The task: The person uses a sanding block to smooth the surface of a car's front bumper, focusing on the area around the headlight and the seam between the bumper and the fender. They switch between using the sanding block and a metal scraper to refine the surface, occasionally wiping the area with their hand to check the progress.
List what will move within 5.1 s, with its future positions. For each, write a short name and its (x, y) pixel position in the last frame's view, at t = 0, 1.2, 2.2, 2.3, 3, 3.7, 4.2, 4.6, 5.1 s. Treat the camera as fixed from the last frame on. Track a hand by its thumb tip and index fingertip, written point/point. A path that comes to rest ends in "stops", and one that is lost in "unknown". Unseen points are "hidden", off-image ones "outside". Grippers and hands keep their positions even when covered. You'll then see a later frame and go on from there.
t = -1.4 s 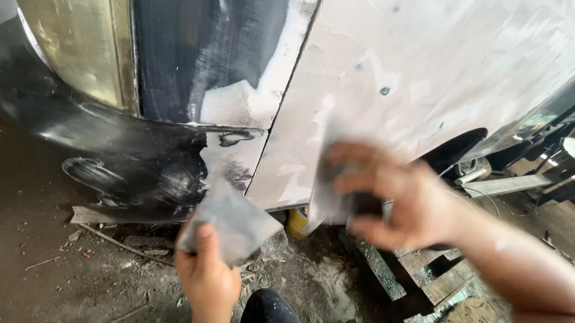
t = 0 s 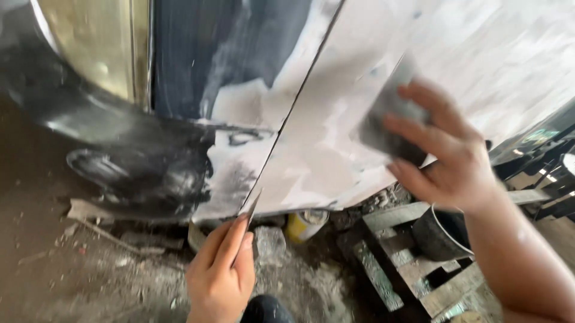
small metal putty scraper: (250, 215) (246, 227) (239, 231) (237, 233) (253, 246) (238, 251) (237, 250) (236, 248) (238, 245)
wide metal putty scraper: (397, 118) (440, 41) (396, 67) (402, 69) (313, 224) (376, 99) (344, 74) (371, 90) (360, 108)
left hand: (247, 235)/(242, 217) (244, 234)/(241, 218) (237, 238)/(234, 221) (234, 238)/(232, 222) (233, 253)/(236, 226) (231, 262)/(224, 243) (231, 260)/(225, 239) (230, 258)/(224, 239) (230, 255)/(226, 235)
right hand: (392, 155)/(388, 119) (438, 86)/(418, 58) (392, 106)/(377, 86) (398, 106)/(381, 87) (321, 267)/(298, 237) (367, 141)/(345, 129) (348, 111)/(326, 101) (367, 124)/(350, 110) (355, 150)/(336, 131)

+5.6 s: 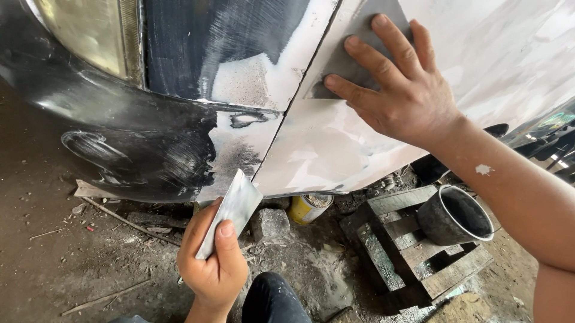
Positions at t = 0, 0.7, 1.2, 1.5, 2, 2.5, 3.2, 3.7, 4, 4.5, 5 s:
small metal putty scraper: (232, 211) (275, 203) (282, 203) (235, 205) (242, 193) (270, 179) (148, 77) (177, 65) (179, 69) (216, 70) (217, 72)
wide metal putty scraper: (350, 56) (325, 216) (310, 187) (314, 212) (296, 186) (278, 203) (418, 25) (473, 30) (485, 26) (442, 19) (497, 31)
left hand: (225, 220)/(221, 200) (261, 204)/(271, 190) (283, 212)/(278, 194) (227, 217)/(223, 194) (215, 196)/(219, 181) (261, 185)/(264, 169) (124, 60)/(148, 64) (155, 50)/(172, 53) (169, 54)/(185, 51) (208, 57)/(217, 56) (208, 60)/(216, 59)
right hand: (350, 101)/(326, 85) (349, 254)/(321, 220) (319, 227)/(296, 203) (330, 228)/(309, 207) (311, 216)/(288, 193) (294, 231)/(267, 210) (422, 25)/outside (498, 24)/(509, 7) (505, 18)/(496, 18) outside (558, 10)/(529, 36)

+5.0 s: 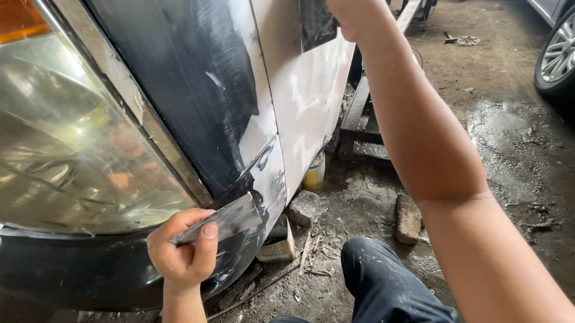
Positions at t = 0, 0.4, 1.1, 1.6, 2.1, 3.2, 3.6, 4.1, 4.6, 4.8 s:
small metal putty scraper: (222, 221) (221, 221) (214, 229) (204, 228) (205, 232) (269, 240) (308, 219) outside (81, 318) outside
wide metal putty scraper: (316, 20) (282, 14) (286, 9) (321, 20) (305, 29) (311, 221) (326, 234) (308, 244) (294, 229) (288, 241)
left hand: (211, 222)/(208, 215) (211, 222)/(208, 214) (204, 228)/(200, 221) (188, 230)/(188, 219) (189, 235)/(189, 223) (257, 250)/(251, 233) (306, 233)/(300, 219) outside (72, 287)/(65, 294) outside
right hand: outside/(335, 8) (280, 18)/(285, 21) (302, 15)/(283, 9) outside/(331, 6) (308, 20)/(310, 16) (335, 238)/(313, 219) (342, 263)/(319, 252) (314, 251)/(308, 232) (301, 236)/(297, 220) (300, 253)/(293, 229)

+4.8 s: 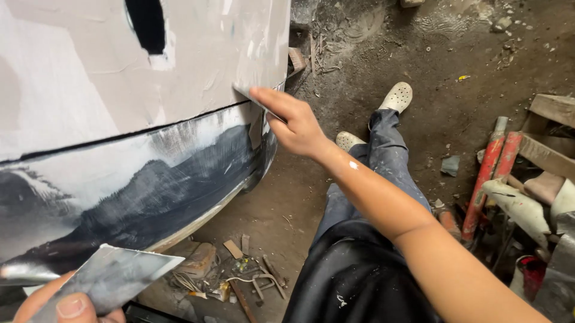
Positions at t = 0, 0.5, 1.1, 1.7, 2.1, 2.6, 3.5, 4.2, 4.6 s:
small metal putty scraper: (108, 281) (114, 284) (116, 282) (136, 269) (132, 268) (136, 272) (138, 269) (145, 269) (140, 274)
wide metal putty scraper: (256, 100) (275, 50) (248, 109) (245, 61) (270, 25) (243, 45) outside outside (205, 97)
left hand: (42, 296)/(56, 274) (75, 289)/(89, 278) (41, 278)/(54, 268) (108, 275)/(112, 269) (102, 276)/(108, 270) (105, 276)/(117, 268) (106, 278)/(117, 265) (117, 275)/(128, 265) (108, 283)/(122, 269)
right hand: (276, 108)/(257, 81) (281, 57)/(269, 32) (282, 123)/(258, 92) (268, 91)/(249, 53) (289, 50)/(265, 19) (263, 66)/(236, 25) (249, 15)/outside outside (237, 118)/(200, 77)

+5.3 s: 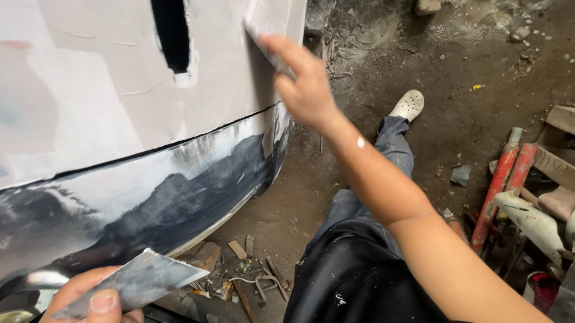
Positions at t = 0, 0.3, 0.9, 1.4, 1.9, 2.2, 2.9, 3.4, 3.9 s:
small metal putty scraper: (137, 284) (121, 288) (140, 276) (164, 266) (151, 271) (170, 283) (177, 248) (124, 253) (127, 248)
wide metal putty scraper: (268, 49) (255, 122) (284, 86) (263, 111) (257, 103) (260, 68) (252, 192) (226, 150) (166, 174)
left hand: (111, 286)/(116, 277) (42, 280)/(57, 269) (87, 286)/(95, 275) (145, 271)/(146, 262) (124, 282)/(129, 266) (152, 304)/(157, 279) (138, 280)/(149, 244) (86, 281)/(94, 249) (101, 275)/(115, 243)
right hand: (287, 73)/(264, 38) (275, 144)/(250, 112) (285, 94)/(280, 72) (261, 131)/(256, 88) (268, 137)/(251, 89) (265, 86)/(256, 39) (295, 207)/(243, 204) (251, 161)/(210, 129) (201, 190)/(153, 159)

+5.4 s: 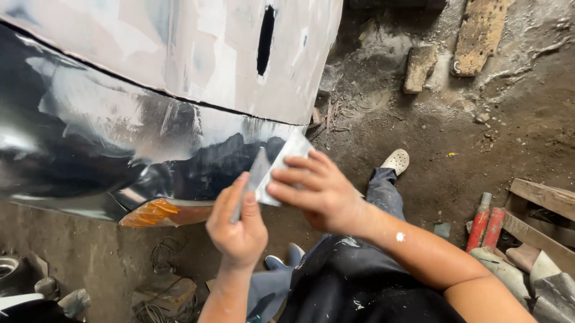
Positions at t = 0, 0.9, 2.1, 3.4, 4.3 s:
small metal putty scraper: (252, 182) (202, 202) (222, 199) (226, 194) (240, 175)
wide metal putty scraper: (286, 166) (257, 50) (272, 183) (236, 47) (290, 165)
left hand: (249, 191)/(245, 175) (186, 211)/(186, 192) (198, 208)/(197, 186) (218, 197)/(214, 184) (222, 184)/(218, 166)
right hand: (300, 196)/(271, 186) (275, 85)/(233, 88) (306, 205)/(267, 189) (256, 82)/(242, 29) (319, 184)/(283, 159)

